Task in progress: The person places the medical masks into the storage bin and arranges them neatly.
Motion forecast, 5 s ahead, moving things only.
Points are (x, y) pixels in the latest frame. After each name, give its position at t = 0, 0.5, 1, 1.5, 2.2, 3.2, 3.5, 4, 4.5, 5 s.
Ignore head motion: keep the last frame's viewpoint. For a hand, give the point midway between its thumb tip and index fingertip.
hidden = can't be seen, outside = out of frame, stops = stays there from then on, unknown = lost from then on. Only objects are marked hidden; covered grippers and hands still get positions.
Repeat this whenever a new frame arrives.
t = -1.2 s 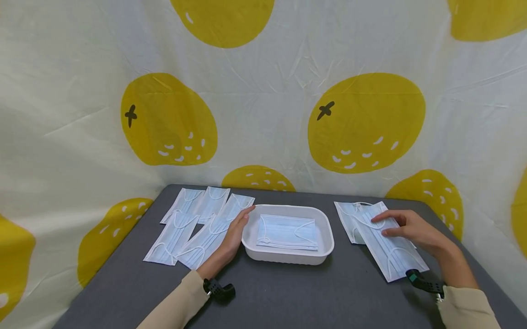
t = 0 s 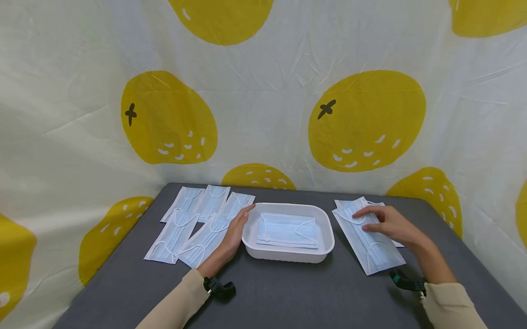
light blue medical mask: (367, 235) (359, 233) (354, 229) (341, 215) (324, 200) (306, 201) (301, 205) (296, 216) (291, 225) (288, 227)
right hand: (363, 223) (354, 222) (348, 219) (334, 208) (317, 194) (300, 194) (295, 198) (291, 211) (286, 222) (283, 226)

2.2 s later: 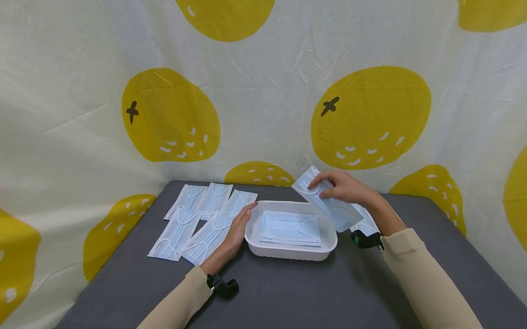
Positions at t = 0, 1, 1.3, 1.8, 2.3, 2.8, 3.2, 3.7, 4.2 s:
light blue medical mask: (327, 198) (309, 200) (304, 203) (299, 215) (294, 223) (291, 226) (290, 228) stops
right hand: (320, 193) (303, 193) (298, 197) (293, 210) (288, 220) (286, 225) (286, 227) (285, 228) (286, 222)

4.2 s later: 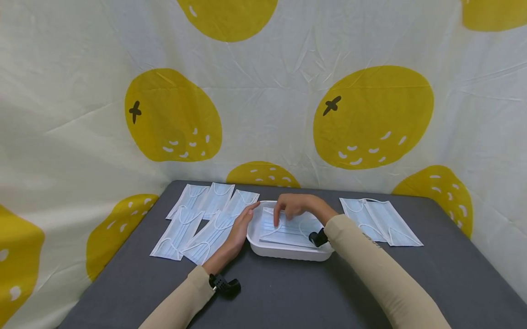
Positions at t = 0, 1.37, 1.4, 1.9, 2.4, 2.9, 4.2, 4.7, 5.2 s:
right hand: (289, 221) (290, 220) (290, 219) (290, 219) (290, 218) (289, 218) (293, 214) (311, 209) (338, 208)

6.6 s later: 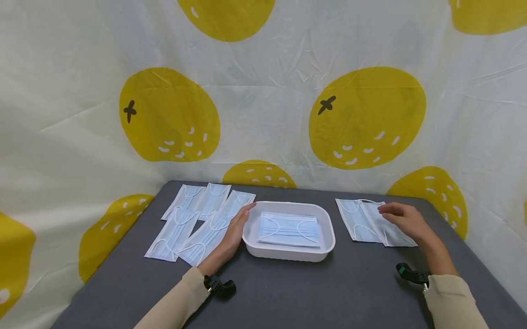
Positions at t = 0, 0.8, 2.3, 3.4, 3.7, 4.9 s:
light blue medical mask: (386, 224) (386, 224) (384, 224) (390, 227) (394, 226) (394, 214)
right hand: (386, 213) (406, 218) (407, 227) (405, 225) (402, 224) (397, 210)

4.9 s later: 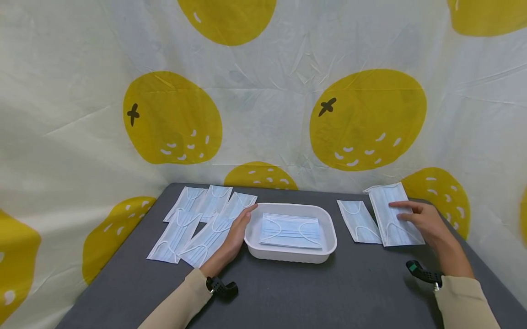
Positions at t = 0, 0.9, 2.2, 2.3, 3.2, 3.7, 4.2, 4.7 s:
light blue medical mask: (395, 215) (388, 210) (369, 209) (367, 208) (346, 207) (329, 204) (308, 205) (295, 217)
right hand: (399, 211) (392, 205) (372, 204) (369, 204) (347, 204) (330, 202) (309, 203) (296, 215)

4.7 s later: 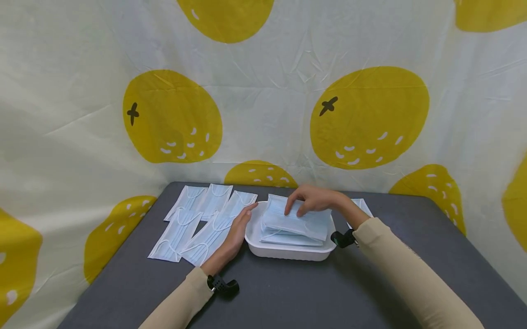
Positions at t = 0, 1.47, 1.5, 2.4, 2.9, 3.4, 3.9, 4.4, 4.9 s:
light blue medical mask: (296, 218) (294, 226) stops
right hand: (297, 216) (295, 222) (295, 222) (287, 215) (291, 209) (319, 200) (349, 201) (358, 204) (367, 208)

